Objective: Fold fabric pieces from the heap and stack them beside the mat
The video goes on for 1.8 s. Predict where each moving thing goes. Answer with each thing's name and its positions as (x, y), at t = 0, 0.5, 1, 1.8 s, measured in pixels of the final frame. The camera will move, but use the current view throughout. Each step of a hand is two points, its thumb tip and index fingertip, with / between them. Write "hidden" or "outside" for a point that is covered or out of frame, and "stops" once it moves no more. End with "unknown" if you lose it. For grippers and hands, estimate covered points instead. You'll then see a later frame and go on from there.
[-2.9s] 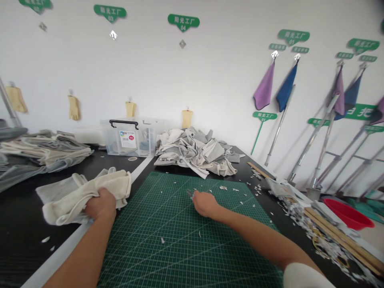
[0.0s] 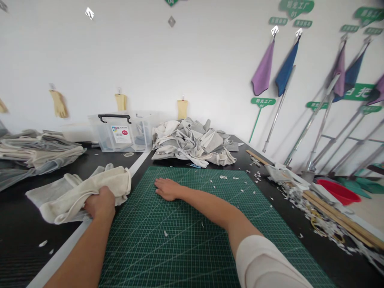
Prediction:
right hand: (156, 191)/(154, 184) (195, 199)/(192, 187) (157, 217)/(155, 199) (214, 184)/(214, 177)

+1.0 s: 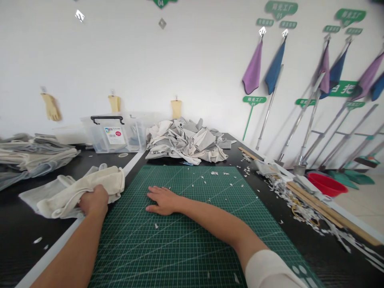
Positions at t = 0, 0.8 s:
right hand: (147, 210)/(146, 195) (203, 179)/(203, 173)

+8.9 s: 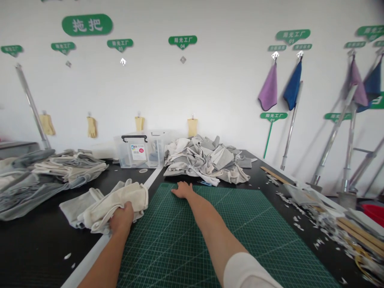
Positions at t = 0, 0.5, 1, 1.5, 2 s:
right hand: (171, 190)/(177, 184) (155, 204)/(157, 192) (169, 189)/(175, 183) (170, 187)/(172, 183) (165, 185)/(165, 179)

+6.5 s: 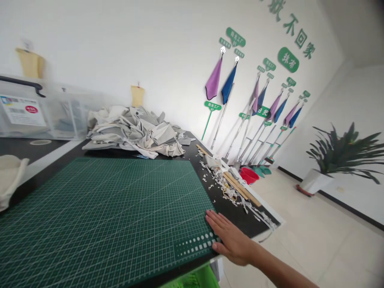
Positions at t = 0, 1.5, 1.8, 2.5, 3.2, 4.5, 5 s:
right hand: (217, 239)/(210, 214) (170, 199)/(166, 188) stops

